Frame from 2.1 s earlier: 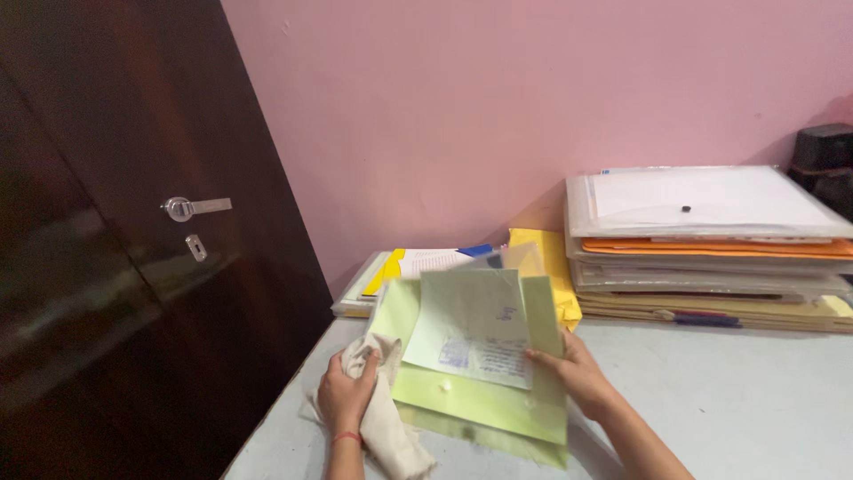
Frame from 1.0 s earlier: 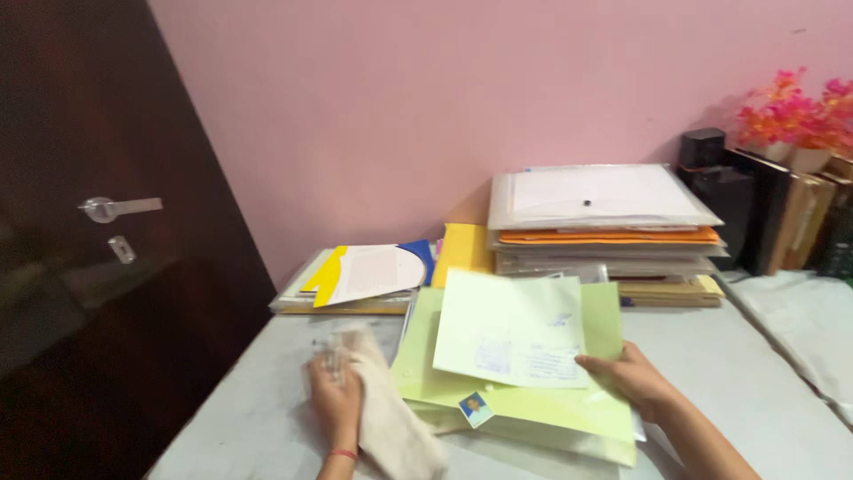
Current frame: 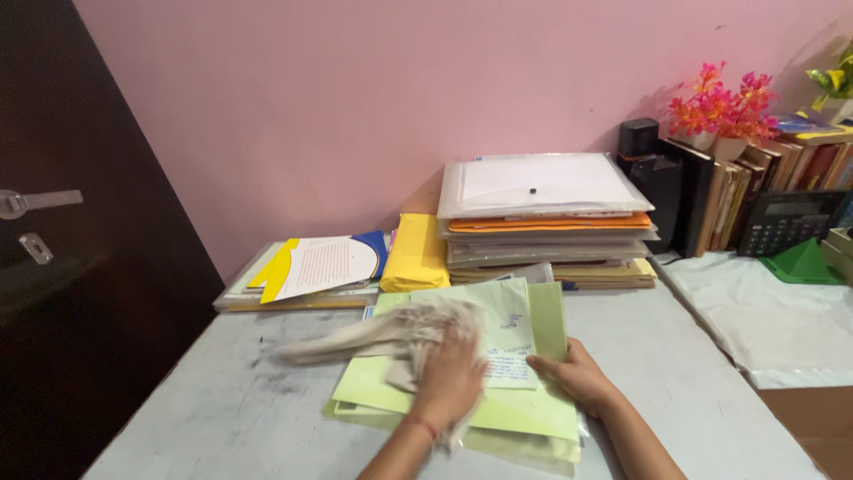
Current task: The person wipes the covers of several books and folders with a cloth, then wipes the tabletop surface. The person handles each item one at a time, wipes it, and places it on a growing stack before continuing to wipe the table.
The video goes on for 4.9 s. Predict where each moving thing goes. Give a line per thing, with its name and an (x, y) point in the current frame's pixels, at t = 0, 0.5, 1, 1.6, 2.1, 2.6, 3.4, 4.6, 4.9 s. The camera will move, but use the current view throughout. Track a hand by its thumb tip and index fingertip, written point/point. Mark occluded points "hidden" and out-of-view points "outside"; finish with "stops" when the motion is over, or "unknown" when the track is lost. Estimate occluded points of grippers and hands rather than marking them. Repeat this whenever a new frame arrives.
beige cloth: (407, 336) (454, 329) (415, 308) (443, 261) (473, 369) (520, 371) (470, 272) (449, 308) (461, 314)
light green plastic folder with white paper: (467, 373) (464, 369) (463, 383) (471, 279) (464, 374) (473, 368) (471, 204) (543, 185) (543, 185)
left hand: (489, 364)/(473, 329) (511, 386)/(510, 346) (487, 360)/(445, 286) (437, 273)/(428, 276) (504, 452)/(509, 417) (539, 462)/(538, 391) (406, 232)/(409, 235) (436, 282)/(426, 282) (465, 315)/(448, 304)
right hand: (531, 361)/(528, 353) (540, 366)/(531, 353) (531, 370)/(529, 365) (617, 312)/(578, 312) (557, 373)/(546, 364) (571, 363)/(553, 347) (577, 320)/(551, 318) (533, 329)/(545, 305) (502, 218)/(507, 191)

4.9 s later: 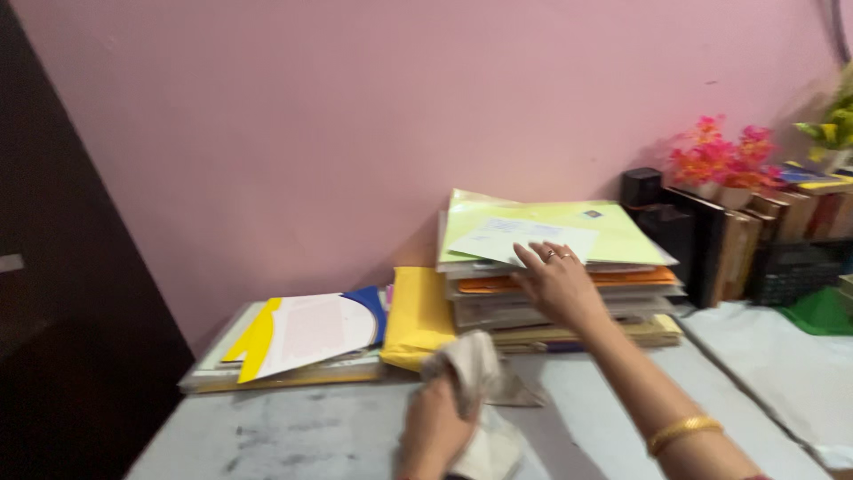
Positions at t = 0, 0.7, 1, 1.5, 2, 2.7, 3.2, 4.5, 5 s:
beige cloth: (477, 393) (493, 393) (491, 397) (492, 392) (482, 379) hidden hidden (467, 409) (561, 432)
blue, white and yellow booklet: (317, 331) (317, 331) (317, 331) (317, 331) (302, 324) (454, 437) (492, 475) outside (668, 437)
left hand: (483, 395)/(459, 379) (497, 435)/(482, 392) (496, 432)/(482, 393) (497, 436)/(481, 396) (491, 441)/(479, 402) (476, 434)/(469, 401) (361, 446)/(343, 403) (595, 422)/(528, 351) (556, 435)/(571, 426)
right hand: (516, 277)/(520, 245) (497, 262)/(502, 237) (514, 253)/(509, 241) (513, 246)/(505, 236) (370, 350)/(354, 332) (575, 421)/(564, 405) (592, 455)/(570, 430) (623, 467)/(598, 421) (721, 415)/(622, 412)

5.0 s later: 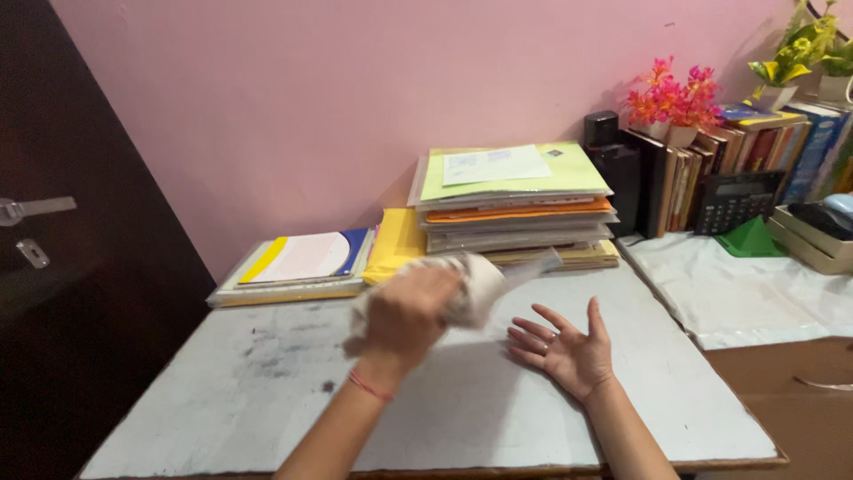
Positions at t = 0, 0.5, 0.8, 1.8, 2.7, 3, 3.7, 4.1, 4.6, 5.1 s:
beige cloth: (446, 291) (459, 317) (356, 314) (351, 310) (351, 308) (349, 308) (334, 315) (233, 348) (197, 349) (328, 351)
blue, white and yellow booklet: (500, 283) (492, 367) (480, 353) (447, 188) (491, 157) (493, 172) (487, 166) stops
blue, white and yellow booklet: (305, 256) (305, 256) (305, 256) (305, 256) (305, 256) (305, 256) (305, 256) (304, 262) (323, 345) (375, 401)
left hand: (445, 294)/(452, 286) (513, 375)/(502, 307) (394, 337)/(391, 307) (390, 343)/(383, 305) (389, 343)/(383, 304) (388, 344)/(382, 305) (365, 347)/(358, 313) (292, 359)/(264, 335) (229, 340)/(192, 332) (391, 366)/(383, 333)
right hand: (593, 303)/(533, 310) (545, 328)/(531, 339) (538, 340)/(531, 336) (515, 219)/(502, 180) (535, 185)/(514, 174) (531, 191)/(514, 182) (387, 270)/(386, 254) (332, 289)/(324, 262) (387, 370)/(387, 367) (411, 371)/(420, 336)

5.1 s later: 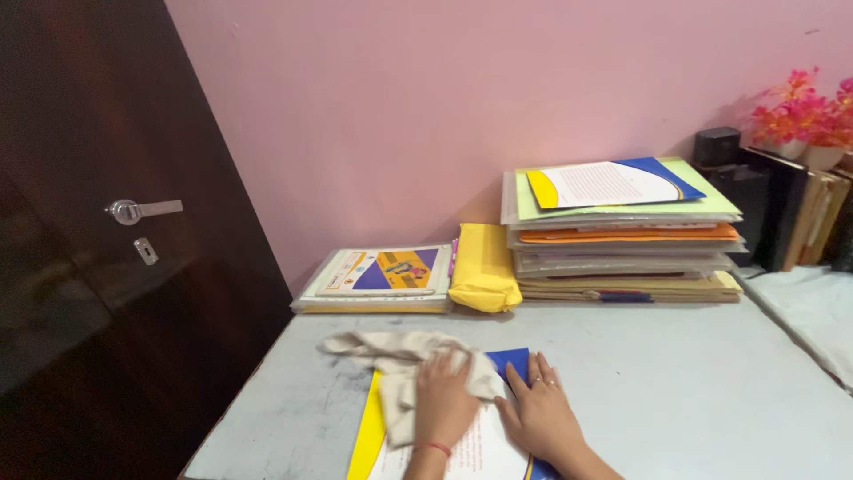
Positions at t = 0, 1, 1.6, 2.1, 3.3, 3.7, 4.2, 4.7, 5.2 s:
beige cloth: (413, 369) (371, 402) (396, 313) (487, 338) (438, 342) (446, 343) (448, 340) (398, 336) (394, 337)
blue, white and yellow booklet: (453, 427) (467, 414) (574, 355) (554, 395) (608, 142) (608, 183) (596, 180) stops
orange and purple picture book: (380, 271) (380, 271) (380, 271) (380, 271) (380, 271) (380, 271) (380, 271) (380, 271) (363, 255)
left hand: (480, 393)/(471, 356) (454, 405)/(428, 365) (413, 311)/(409, 294) (542, 368)/(526, 320) (415, 342)/(412, 336) (421, 349)/(418, 329) (425, 346)/(417, 329) (393, 348)/(359, 346) (393, 353)/(361, 343)
right hand: (502, 400)/(510, 362) outside/(514, 413) (652, 365)/(648, 363) (632, 374)/(619, 375) (641, 169)/(615, 160) (626, 219)/(604, 197) (565, 216)/(568, 179) (408, 292)/(403, 289) (398, 270)/(398, 258)

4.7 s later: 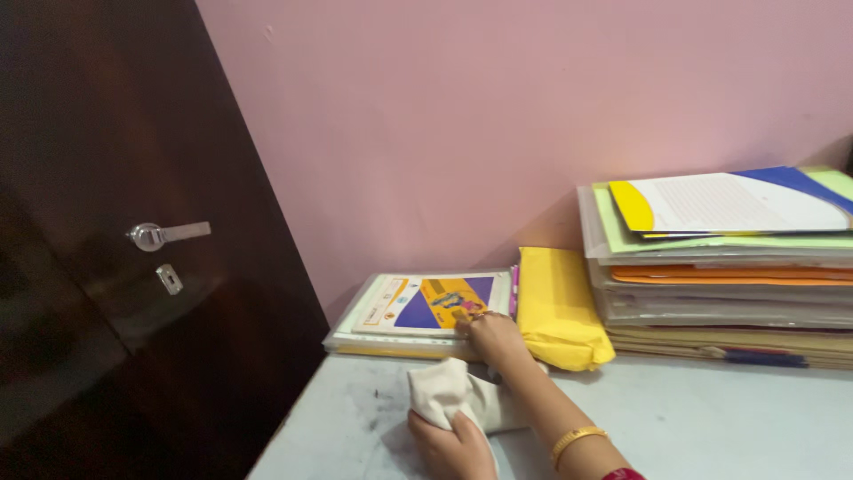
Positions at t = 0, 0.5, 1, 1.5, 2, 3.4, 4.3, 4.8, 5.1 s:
beige cloth: (460, 396) (455, 395) (395, 469) (474, 415) (459, 437) outside outside (732, 466) (647, 449)
orange and purple picture book: (426, 304) (420, 290) (476, 424) outside outside outside outside outside outside
left hand: (454, 412)/(412, 406) (453, 417)/(414, 400) (377, 440)/(397, 401) (520, 453)/(535, 439) (464, 441)/(480, 436) outside outside outside/(776, 454) outside
right hand: (471, 337)/(464, 331) (457, 306)/(457, 291) (605, 478)/(560, 445) outside/(808, 477) outside outside outside outside outside

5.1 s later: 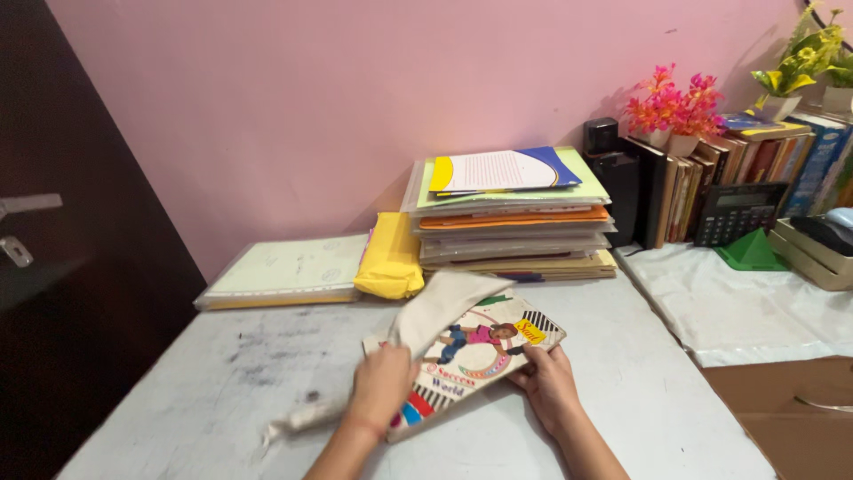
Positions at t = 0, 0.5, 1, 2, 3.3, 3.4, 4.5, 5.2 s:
beige cloth: (420, 327) (505, 363) (414, 344) (382, 328) (231, 333) (228, 335) (170, 366) (375, 360)
orange and purple picture book: (460, 357) (447, 362) (462, 357) (496, 173) (501, 161) stops
clear folder with pale green documents: (287, 269) (287, 269) (287, 269) (287, 269) (287, 269) (287, 269) (243, 336) (283, 404)
left hand: (419, 363)/(407, 368) (505, 356)/(489, 322) (379, 352)/(372, 332) (333, 324)/(333, 321) (236, 333)/(227, 344) (230, 334)/(222, 344) (224, 349)/(201, 351) (401, 382)/(403, 346)
right hand: (529, 345)/(523, 332) (516, 341)/(512, 334) (498, 356)/(515, 320) (469, 198)/(459, 181) (325, 302)/(325, 285) (322, 303)/(320, 294) (297, 390)/(284, 363) (416, 389)/(414, 356)

